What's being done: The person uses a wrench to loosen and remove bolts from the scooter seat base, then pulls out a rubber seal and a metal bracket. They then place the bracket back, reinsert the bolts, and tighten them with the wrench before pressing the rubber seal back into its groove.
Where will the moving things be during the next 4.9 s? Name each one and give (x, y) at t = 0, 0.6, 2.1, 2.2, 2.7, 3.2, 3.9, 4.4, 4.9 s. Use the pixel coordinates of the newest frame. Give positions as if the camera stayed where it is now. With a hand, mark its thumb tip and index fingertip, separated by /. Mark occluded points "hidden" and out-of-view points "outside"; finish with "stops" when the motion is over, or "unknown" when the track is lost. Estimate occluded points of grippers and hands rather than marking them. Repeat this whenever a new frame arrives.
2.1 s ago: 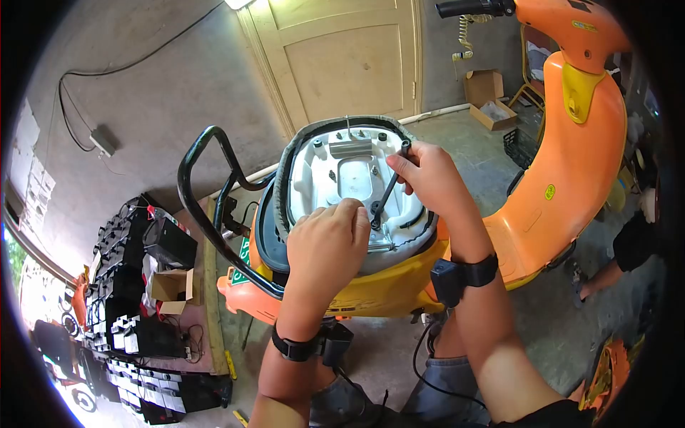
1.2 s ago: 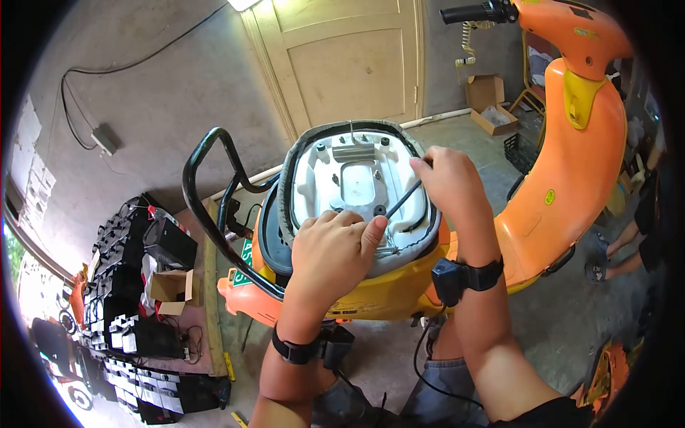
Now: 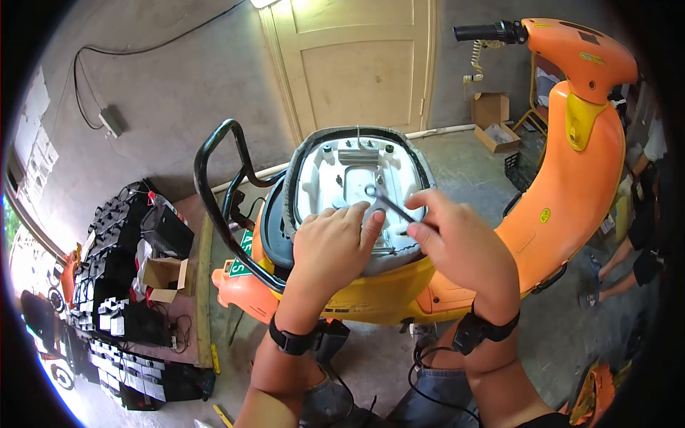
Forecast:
black ring wrench: (401, 212) (412, 195) (382, 196) (381, 195) (382, 187) (379, 194) (403, 213) (412, 208) (411, 244)
left hand: (379, 214)/(362, 211) (371, 212)/(361, 209) (392, 239)/(377, 225) (391, 240)/(379, 224) (373, 227)/(370, 226) (376, 226)/(369, 236) stops
right hand: (412, 226)/(415, 209) (420, 188)/(422, 189) (374, 186)/(372, 151) (370, 191)/(365, 159) (377, 183)/(368, 157) (375, 191)/(372, 158) (400, 189)/(408, 186) (427, 189)/(434, 189) (423, 271)/(423, 238)

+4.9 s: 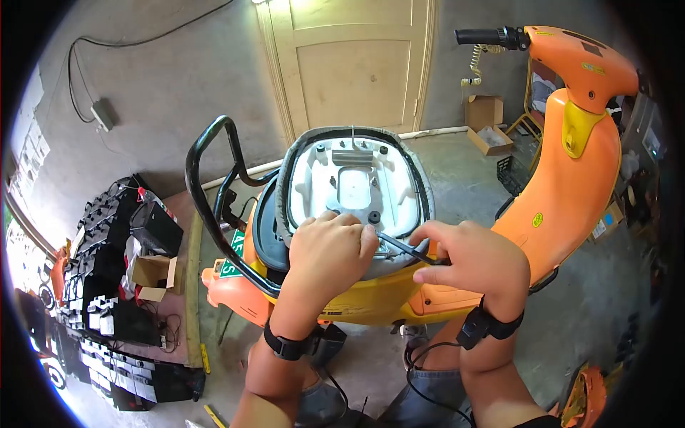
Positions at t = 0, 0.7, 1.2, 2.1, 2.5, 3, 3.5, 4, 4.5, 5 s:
black ring wrench: (407, 249) (407, 250) (403, 246) (406, 205) (424, 182) (389, 189) (386, 192) (373, 192) (367, 207) (386, 211)
left hand: (369, 230)/(361, 240) (363, 231)/(357, 236) (365, 229)/(351, 242) (365, 231)/(353, 235) (367, 227)/(353, 239) (362, 230)/(366, 221) (389, 251)/(372, 238) stops
right hand: (419, 278)/(419, 243) (406, 256)/(397, 236) (415, 250)/(400, 235) (428, 198)/(423, 203) (437, 156)/(429, 160) (384, 167)/(382, 165) (381, 172)/(382, 173) (369, 192)/(375, 161) (366, 209)/(365, 200) (381, 199)/(388, 195)

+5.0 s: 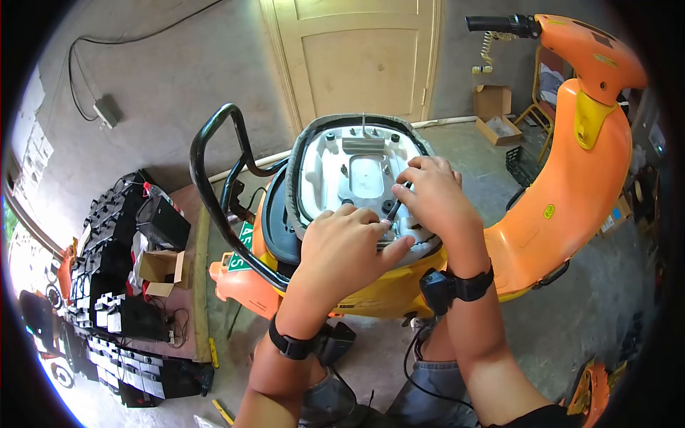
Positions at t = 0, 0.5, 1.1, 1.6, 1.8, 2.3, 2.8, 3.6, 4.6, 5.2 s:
black ring wrench: (399, 200) (409, 197) (421, 226) (415, 241) (415, 240) (409, 228) (436, 192) (395, 182) (372, 192) (408, 204)
left hand: (403, 244)/(384, 230) (406, 241)/(386, 228) (409, 242)/(376, 226) (405, 258)/(374, 224) (407, 256)/(376, 223) (402, 270)/(369, 221) (400, 269)/(374, 224) (401, 261)/(387, 222) stops
right hand: (395, 189)/(402, 184) (412, 173)/(420, 170) (444, 220)/(468, 224) (418, 255)/(433, 237) (414, 247)/(422, 233) (424, 237)/(427, 230) (446, 173)/(442, 179) (385, 154)/(386, 162) (380, 198)/(370, 183) (428, 196)/(413, 196)

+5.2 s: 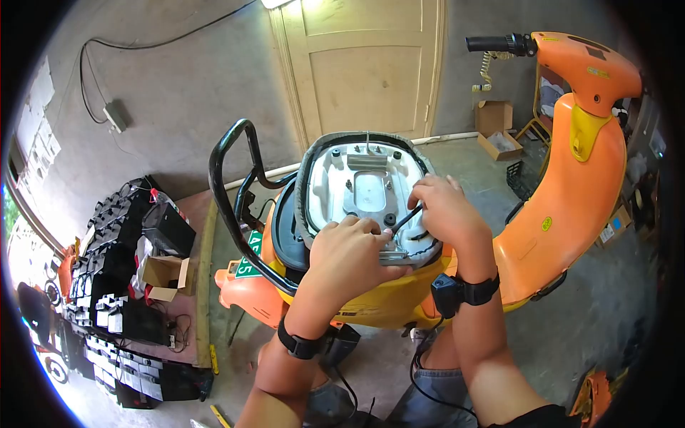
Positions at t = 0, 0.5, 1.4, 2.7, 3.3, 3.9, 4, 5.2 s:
black ring wrench: (408, 217) (416, 221) (414, 250) (407, 236) (416, 199) (415, 185) (404, 195) (376, 195)
right hand: (427, 210)/(413, 210) (434, 216)/(428, 208) (407, 285)/(411, 243) (430, 256)/(406, 241) (426, 211)/(415, 196) (418, 168)/(412, 156) (403, 176)/(395, 167) (370, 195)/(367, 163)

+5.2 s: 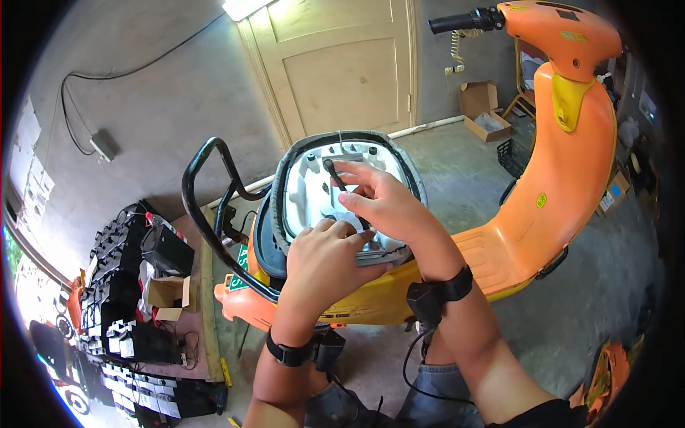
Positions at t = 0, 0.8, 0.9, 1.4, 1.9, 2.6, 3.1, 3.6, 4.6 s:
black ring wrench: (347, 196) (328, 214) (330, 214) (373, 209) (382, 209) (398, 219) (392, 243) (394, 244) (394, 217)
left hand: (384, 267)/(367, 238) (381, 267)/(359, 245) (382, 268)/(363, 246) (383, 267)/(367, 238) (380, 266)/(364, 238) (382, 267)/(364, 237) (379, 264)/(361, 228) (378, 266)/(360, 229) (382, 266)/(356, 214)
right hand: (339, 196)/(336, 164) (358, 222)/(331, 210) (369, 230)/(340, 220) (383, 207)/(368, 203) (395, 202)/(387, 198) (416, 198)/(413, 194) (397, 246)/(396, 226) (386, 232)/(394, 219) (405, 211)/(394, 199)

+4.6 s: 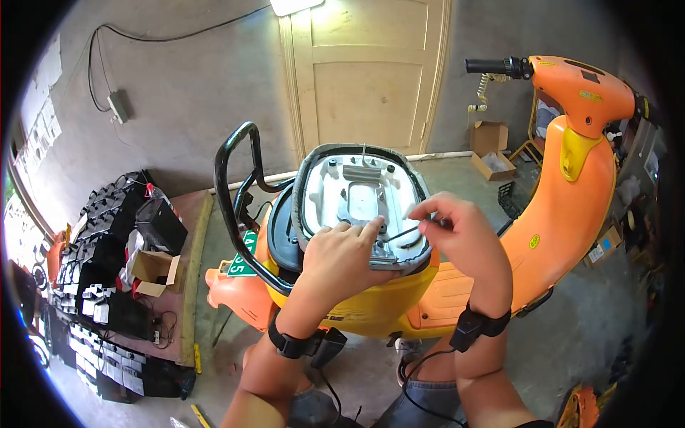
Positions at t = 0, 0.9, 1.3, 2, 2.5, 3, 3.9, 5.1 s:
black ring wrench: (412, 229) (395, 214) (378, 207) (358, 217) (381, 217) (394, 218) (403, 223) (402, 252)
left hand: (389, 274)/(374, 223) (391, 272)/(375, 248) (390, 273)/(385, 243) (389, 273)/(379, 249) (391, 274)/(378, 247) (391, 274)/(377, 246) (390, 276)/(376, 249) (383, 270)/(366, 245)
right hand: (423, 226)/(415, 213) (383, 186)/(384, 176) (365, 191)/(360, 167) (363, 223)/(354, 217) (389, 221)/(377, 213) (414, 229)/(396, 216) (425, 219)/(414, 205) (393, 260)/(410, 247)

